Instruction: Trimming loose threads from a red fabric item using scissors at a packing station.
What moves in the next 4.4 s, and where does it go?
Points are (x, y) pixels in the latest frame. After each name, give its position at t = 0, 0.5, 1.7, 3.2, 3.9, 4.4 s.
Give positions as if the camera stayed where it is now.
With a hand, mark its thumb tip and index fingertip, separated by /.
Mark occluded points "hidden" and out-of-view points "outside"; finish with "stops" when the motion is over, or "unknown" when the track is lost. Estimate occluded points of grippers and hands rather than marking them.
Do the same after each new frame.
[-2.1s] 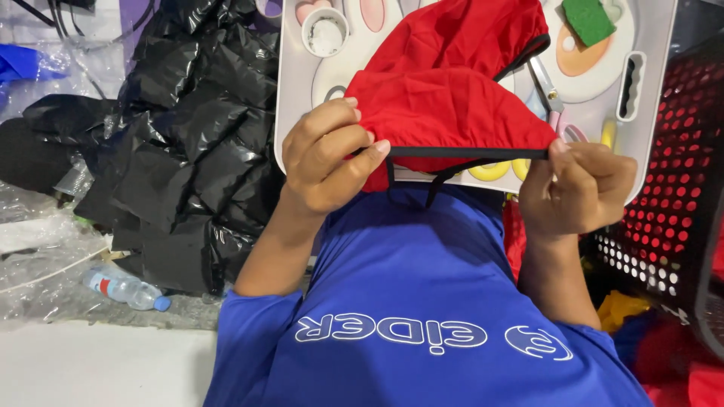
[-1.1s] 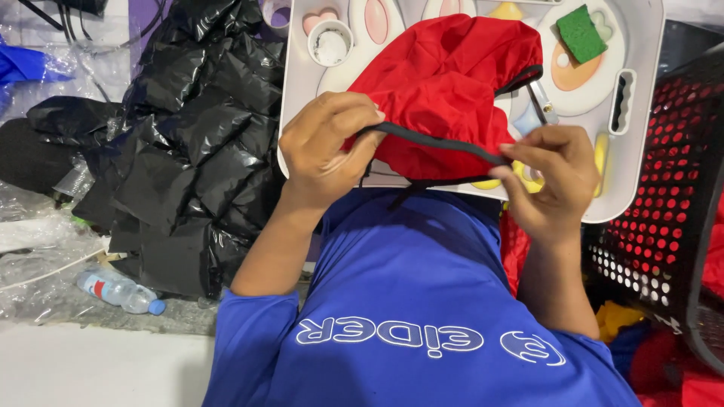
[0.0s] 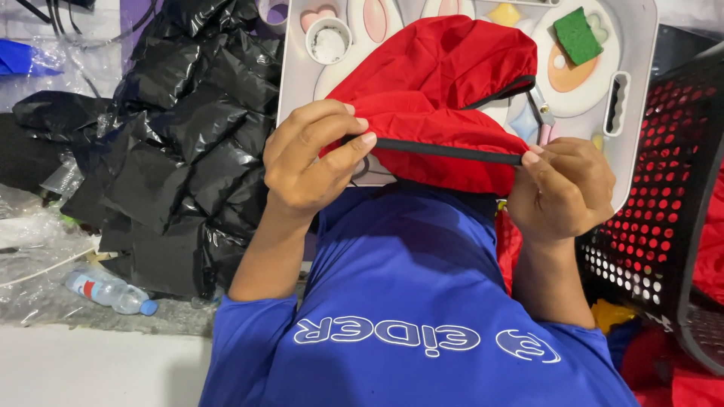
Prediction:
red fabric item with black trim: (436, 99) (444, 111) (425, 99) (425, 113) stops
left hand: (370, 130)/(369, 136) (362, 115)/(367, 122) (413, 154)/(418, 147) (390, 156)/(386, 136) (420, 157)/(424, 147) (447, 177)/(440, 142)
right hand: (526, 145)/(529, 161) (545, 137)/(543, 130) (481, 138)/(482, 143) (550, 133)/(563, 133) (438, 162)/(449, 159) (455, 153)/(459, 152)

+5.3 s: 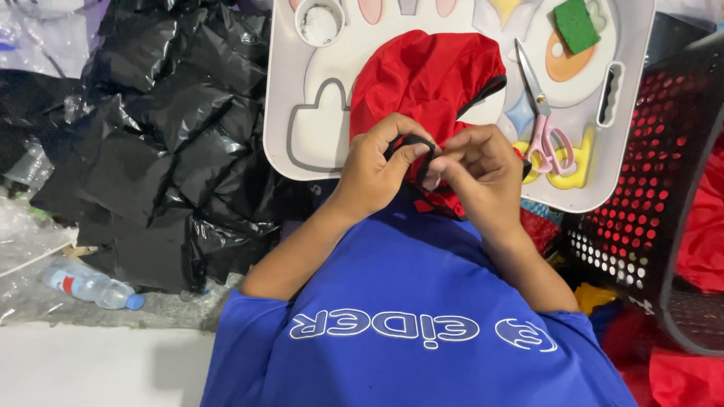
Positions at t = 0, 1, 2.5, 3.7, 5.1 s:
red fabric item with black trim: (428, 102) (437, 109) (437, 109) (429, 119) (416, 116)
pink-handled scissors: (540, 101) (540, 101) (540, 101) (576, 91) (481, 168)
left hand: (428, 145)/(434, 139) (443, 171)/(443, 163) (442, 151)/(447, 145) (427, 142)/(429, 132) (419, 143)/(420, 129)
right hand: (436, 160)/(450, 142) (450, 165)/(457, 153) (521, 133)/(504, 142) (574, 168)/(581, 143) (497, 222)/(506, 190)

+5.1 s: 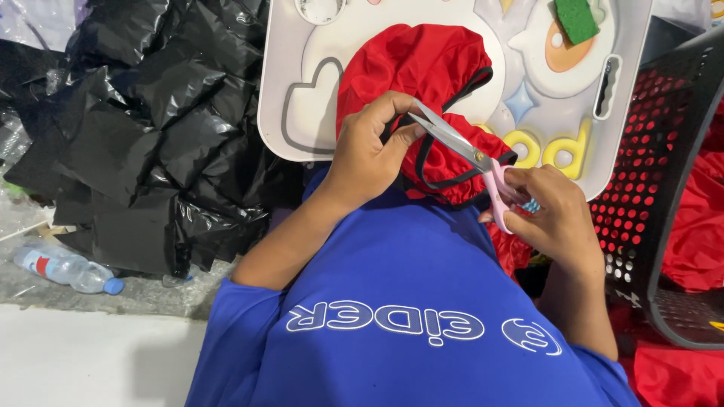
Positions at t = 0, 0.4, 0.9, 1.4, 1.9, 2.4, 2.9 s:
pink-handled scissors: (480, 158) (510, 147) (493, 156) (493, 159) (496, 154) (488, 160) (533, 129)
left hand: (423, 128)/(425, 113) (427, 126)/(424, 115) (417, 137)/(406, 107) (419, 136)/(409, 105) (423, 138)/(409, 103) (424, 127)/(421, 109) (423, 126)/(433, 117)
right hand: (494, 213)/(504, 181) (493, 213)/(517, 173) (521, 210)/(530, 171) (530, 209)/(532, 176) (535, 204)/(537, 174) (489, 224)/(510, 181) (529, 188)/(541, 159)

